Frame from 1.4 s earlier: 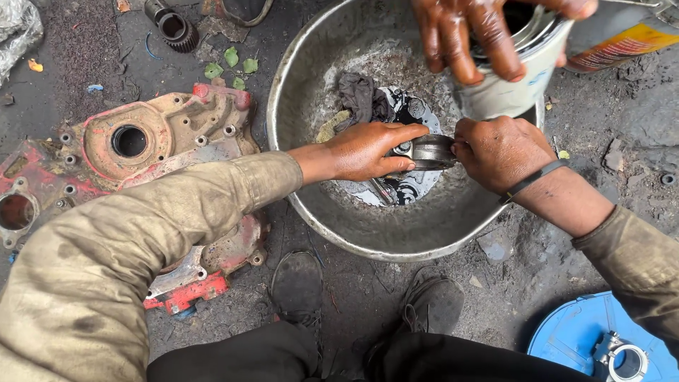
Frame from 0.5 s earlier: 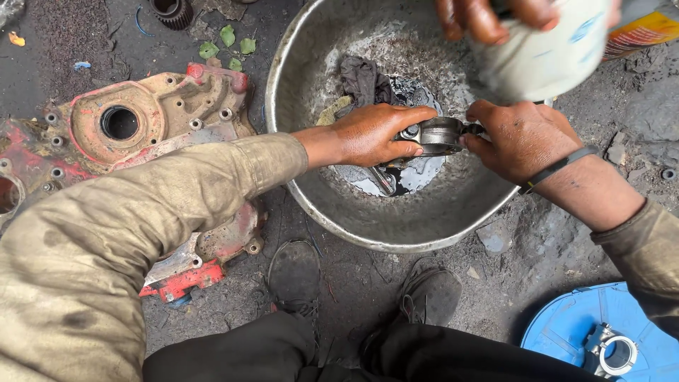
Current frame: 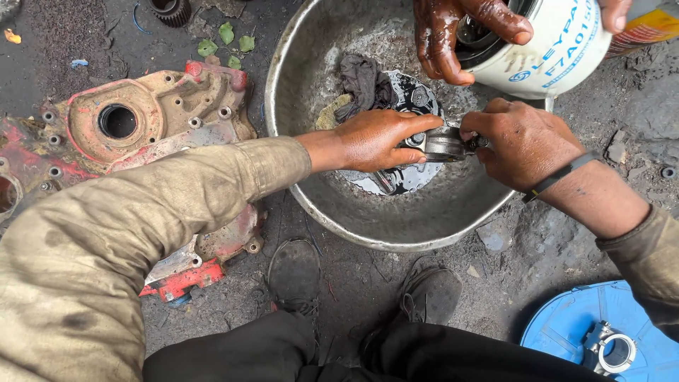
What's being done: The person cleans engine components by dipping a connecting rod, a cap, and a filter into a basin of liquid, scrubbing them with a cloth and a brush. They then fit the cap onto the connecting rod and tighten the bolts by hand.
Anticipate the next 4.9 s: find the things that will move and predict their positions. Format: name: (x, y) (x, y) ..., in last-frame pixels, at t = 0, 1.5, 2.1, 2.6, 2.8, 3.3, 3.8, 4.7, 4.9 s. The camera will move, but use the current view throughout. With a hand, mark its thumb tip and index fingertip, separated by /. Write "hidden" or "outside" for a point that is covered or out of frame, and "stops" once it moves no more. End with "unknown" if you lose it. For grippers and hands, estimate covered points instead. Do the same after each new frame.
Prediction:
left hand: (421, 163)/(440, 122) (424, 165)/(443, 123) (424, 158)/(443, 114) (424, 163)/(441, 121) (428, 166)/(447, 128) (428, 164)/(444, 121) (421, 158)/(437, 113) (420, 159)/(440, 114) (415, 150)/(427, 124)
right hand: (480, 153)/(465, 132) (477, 158)/(482, 129) (486, 156)/(475, 123) (477, 145)/(493, 131) (487, 161)/(492, 130) (493, 154)/(489, 132) (478, 142)/(483, 117) (453, 173)/(449, 114) (446, 173)/(459, 140)

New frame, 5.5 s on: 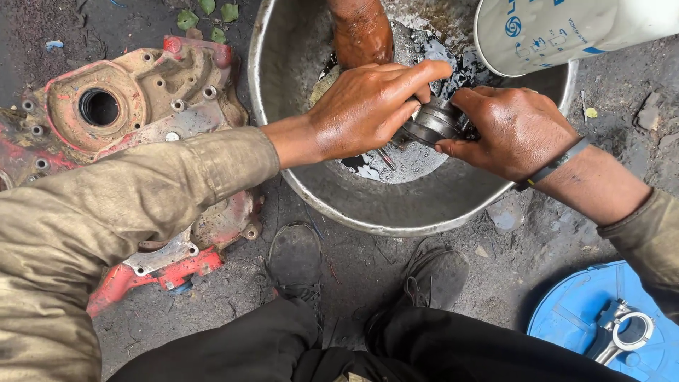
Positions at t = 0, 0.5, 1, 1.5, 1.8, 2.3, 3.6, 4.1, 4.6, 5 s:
left hand: (415, 106)/(444, 68) (414, 108)/(451, 52) (411, 108)/(450, 64) (406, 120)/(453, 97) (420, 122)/(454, 88) (412, 113)/(461, 90) (410, 123)/(440, 100) (418, 116)/(447, 79) (408, 109)/(442, 86) (424, 115)/(413, 91)

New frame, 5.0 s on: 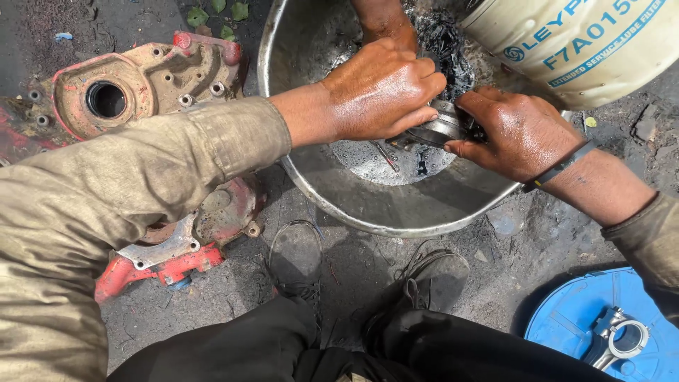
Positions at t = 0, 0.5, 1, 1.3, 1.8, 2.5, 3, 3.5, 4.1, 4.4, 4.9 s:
steel connecting rod: (429, 136) (422, 133) (421, 135) (425, 126) (419, 126) (414, 135) (413, 133) (412, 134) (411, 135) (414, 132) (408, 131)
connecting rod cap with bolts: (442, 121) (439, 119) (437, 120) (461, 108) (460, 113) (447, 122) (436, 119) (432, 117) stops
left hand: (430, 116)/(419, 92) (424, 116)/(422, 92) (407, 117)/(443, 87) (420, 104)/(437, 69) (408, 110)/(460, 73) (409, 118)/(451, 98) (417, 113)/(422, 94) (407, 119)/(429, 90) (411, 122)/(395, 95) (425, 122)/(415, 85) (398, 151)/(406, 106)
right hand: (450, 150)/(470, 118) (444, 148)/(464, 116) (431, 148)/(451, 110) (439, 143)/(452, 103) (430, 143)/(448, 112) (436, 150)/(447, 104) (433, 149)/(442, 107) (432, 150)/(442, 107) (433, 151)/(441, 106) (434, 146)/(447, 103) (439, 147)/(454, 107)

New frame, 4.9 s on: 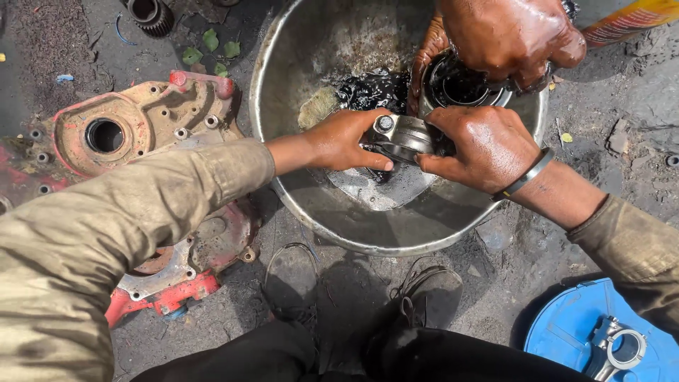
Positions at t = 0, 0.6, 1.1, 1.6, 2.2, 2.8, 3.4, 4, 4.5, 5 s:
steel connecting rod: (395, 151) (405, 149) (399, 140) (390, 143) (423, 149) (411, 132) (403, 132) (398, 133) (395, 131) (379, 126)
connecting rod cap with bolts: (408, 135) (414, 137) (429, 175) (403, 193) (422, 178) stops
red-tipped cleaning brush: (320, 110) (320, 110) (320, 110) (320, 110) (320, 110) (351, 176) (379, 197) (337, 185) (476, 159) (438, 129)
left hand: (386, 169)/(392, 127) (397, 158)/(402, 133) (380, 145)/(383, 124) (368, 133)/(375, 116) (401, 141)/(404, 127) (388, 129)/(387, 119) (384, 125)/(386, 110) (379, 135)/(379, 115) (381, 146)/(371, 127) (378, 143)/(371, 121)
right hand: (423, 164)/(435, 127) (429, 163)/(431, 126) (439, 195)/(440, 151) (416, 206)/(417, 186) (335, 179)/(344, 155) (372, 198)/(359, 169) (403, 206)/(393, 187) (350, 197)/(334, 169) (448, 168)/(447, 127) (415, 128)/(418, 93)

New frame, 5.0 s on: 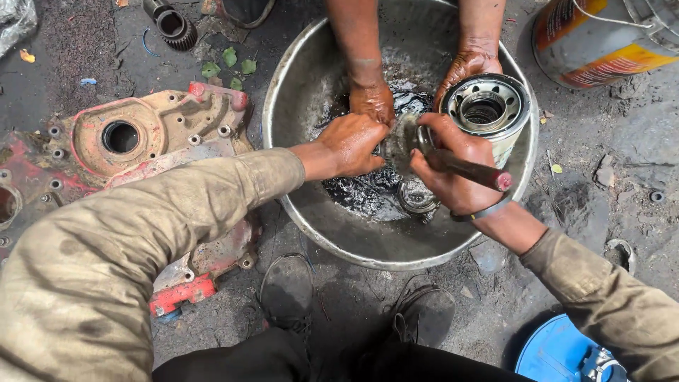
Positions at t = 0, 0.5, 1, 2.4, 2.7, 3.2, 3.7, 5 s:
steel connecting rod: (382, 150) (374, 131) (372, 122) (346, 135) (354, 119) (342, 114) (354, 119) (356, 142)
red-tipped cleaning brush: (443, 159) (437, 182) (412, 178) (406, 174) (415, 169) (397, 162) (402, 174) (450, 160)
left hand: (380, 165)/(374, 144) (361, 151)/(349, 136) (362, 149)/(347, 132) (338, 162)/(332, 137) (356, 131)/(342, 113) (343, 127)/(331, 108) (350, 141)/(350, 99) (355, 161)/(360, 124)
right hand: (417, 154)/(422, 121) (421, 186)/(424, 158) (391, 187)/(390, 161) (389, 179)/(396, 160) (382, 170)/(399, 147) (363, 158)/(378, 140) (382, 194)/(378, 169) (405, 172)/(409, 141)

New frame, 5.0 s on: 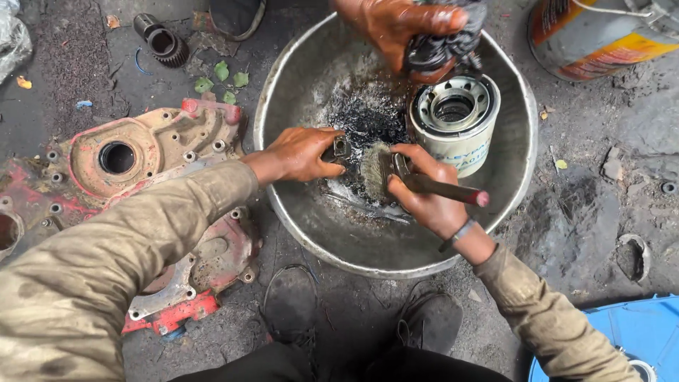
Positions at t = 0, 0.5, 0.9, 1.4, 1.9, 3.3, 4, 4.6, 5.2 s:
steel connecting rod: (345, 152) (329, 152) (333, 166) (345, 172) (313, 130) (326, 101) (327, 129) (344, 137) hidden
red-tipped cleaning brush: (414, 181) (416, 163) (400, 169) (399, 176) (402, 161) (387, 155) (391, 157) (403, 157) (395, 143)
left hand: (344, 171)/(348, 133) (328, 174)/(330, 149) (321, 185)/(343, 145) (332, 186)/(348, 144) (332, 114)/(324, 136) (346, 125)/(330, 120) (331, 114)/(321, 135) (328, 112)/(319, 121) (342, 107)/(326, 109)
right hand: (394, 180)/(396, 149) (391, 161)/(395, 135) (379, 164)/(384, 147) (387, 176)/(391, 152) (381, 167)/(389, 138) (372, 156)/(380, 129) (367, 151)/(379, 126) (394, 163)/(399, 142) (376, 141)/(386, 119)

